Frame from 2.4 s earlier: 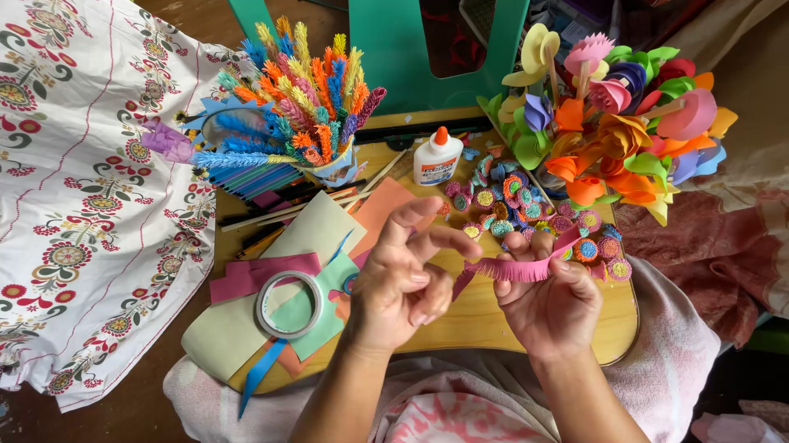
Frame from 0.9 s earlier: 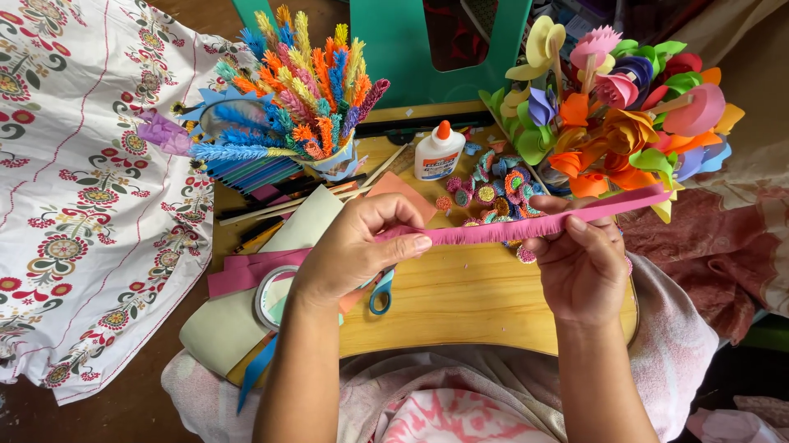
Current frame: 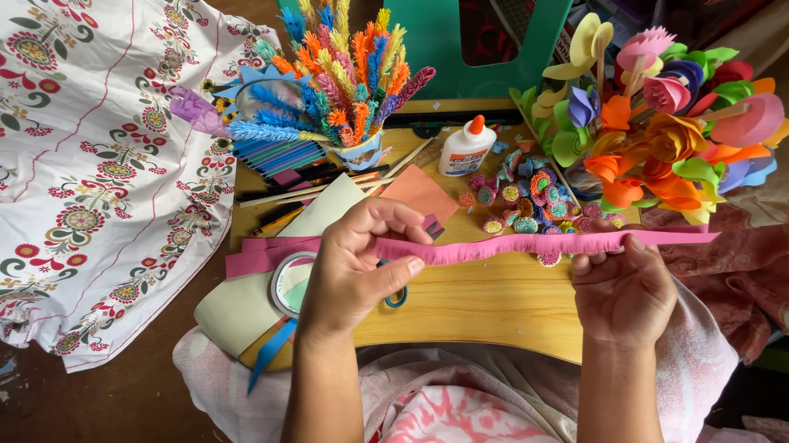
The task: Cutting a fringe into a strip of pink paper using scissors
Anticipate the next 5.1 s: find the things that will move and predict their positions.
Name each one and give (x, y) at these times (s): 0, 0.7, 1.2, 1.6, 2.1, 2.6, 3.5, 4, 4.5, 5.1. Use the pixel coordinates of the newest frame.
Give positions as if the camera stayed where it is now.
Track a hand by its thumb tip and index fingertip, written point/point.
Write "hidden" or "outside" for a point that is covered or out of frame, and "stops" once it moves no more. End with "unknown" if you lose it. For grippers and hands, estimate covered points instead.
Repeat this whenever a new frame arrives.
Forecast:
pink fringed paper strip: (542, 242) (551, 239) (546, 251) (535, 257) (533, 250) (528, 264) (521, 269) stops
left hand: (421, 259)/(418, 226) (428, 258)/(423, 230) (416, 260)/(406, 227) (396, 261)/(386, 234) (357, 216)/(404, 200) (483, 261)/(513, 267) (510, 274)/(501, 267) (506, 284)/(492, 274) (486, 270)/(487, 274) (485, 272)/(490, 271)
right hand: (628, 242)/(626, 242) (635, 248)/(633, 246) (642, 258)/(634, 247) (632, 260)/(620, 241) (574, 261)/(564, 233) (537, 268)/(534, 269) (548, 270)/(546, 265) (547, 269)/(544, 262) stops

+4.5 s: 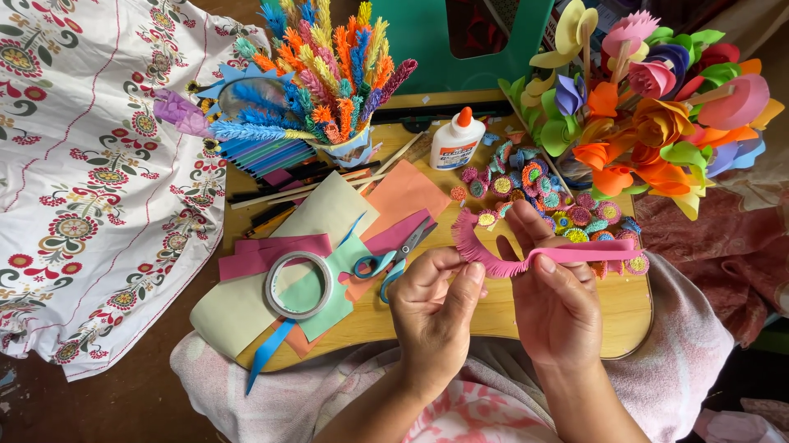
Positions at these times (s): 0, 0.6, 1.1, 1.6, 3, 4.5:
pink fringed paper strip: (512, 267) (510, 263) (511, 263) (511, 262) (503, 224) (495, 235)
blue-handled scissors: (399, 255) (399, 255) (399, 255) (399, 255) (397, 254) (472, 282)
left hand: (476, 266)/(477, 270) (475, 268)/(479, 267) (478, 273)/(474, 269) (476, 261)/(476, 267) (388, 284)/(381, 271) (488, 328)/(470, 285)
right hand: (539, 261)/(534, 254) (541, 258)/(535, 256) (539, 261)/(533, 255) (535, 263)/(532, 259) (514, 232)/(510, 228) (497, 244)/(494, 240)

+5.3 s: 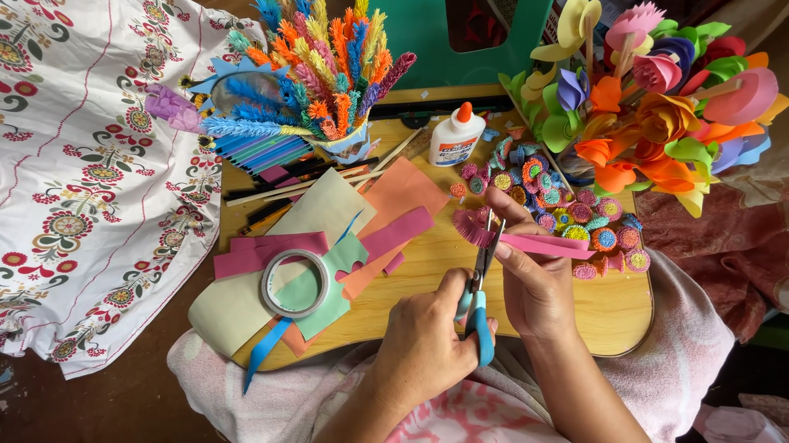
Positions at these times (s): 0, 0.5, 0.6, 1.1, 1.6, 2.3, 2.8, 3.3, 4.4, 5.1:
pink fringed paper strip: (499, 239) (500, 236) (499, 235) (494, 235) (491, 235) (489, 235) (488, 238) (489, 237) (486, 235) (483, 233)
left hand: (491, 325)/(473, 292) (487, 327)/(475, 296) (486, 325)/(473, 303) (482, 323)/(471, 307) (483, 324)/(468, 308) (485, 330)/(467, 314) (487, 335)/(475, 312) (488, 333)/(468, 316) (484, 332)/(464, 314) (477, 318)/(462, 310)

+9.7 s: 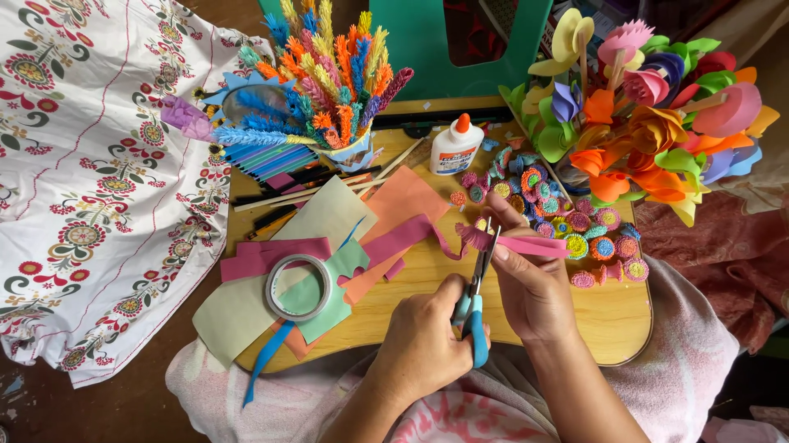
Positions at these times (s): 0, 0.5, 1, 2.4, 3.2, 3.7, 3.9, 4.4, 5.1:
left hand: (479, 329)/(462, 312) (465, 319)/(463, 302) (455, 320)/(454, 305) (464, 320)/(459, 303) (463, 319)/(457, 309) (474, 325)/(462, 310) stops

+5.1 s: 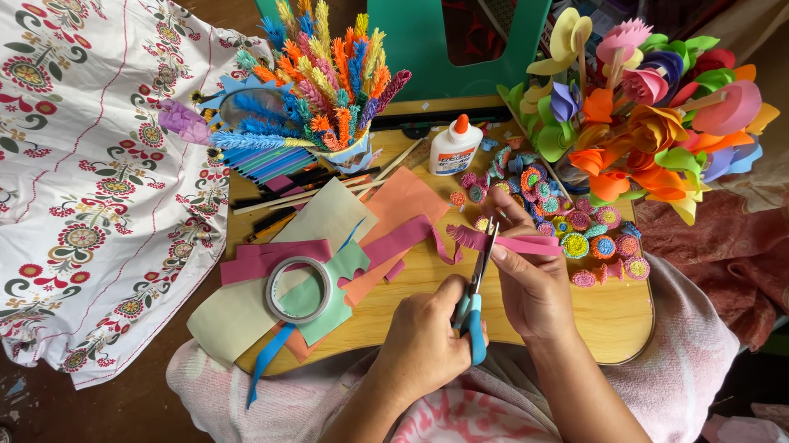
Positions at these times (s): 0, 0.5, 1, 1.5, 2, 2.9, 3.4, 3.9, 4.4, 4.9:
pink fringed paper strip: (471, 237) (474, 239) (474, 238) (476, 241) (489, 243) (488, 246) (487, 245) (485, 245) (486, 247) (491, 241)
blue-handled scissors: (473, 288) (475, 289) (473, 291) (473, 294) (480, 305) (482, 307) stops
left hand: (477, 326)/(461, 313) (479, 329)/(465, 313) (472, 323)/(462, 312) (459, 327)/(461, 313) (464, 352)/(471, 314) (474, 351)/(478, 318) (473, 347)/(474, 325) (468, 344)/(479, 318) (467, 344)/(470, 327) (465, 356)/(474, 312)
right hand: (495, 250)/(493, 243) (501, 251)/(499, 252) (498, 251)/(500, 244) (501, 254)/(506, 248) (518, 264)/(516, 256) (520, 267)/(521, 262) (520, 265)/(522, 263) (519, 266)/(523, 260) (518, 266)/(521, 263) (523, 259)/(521, 258)

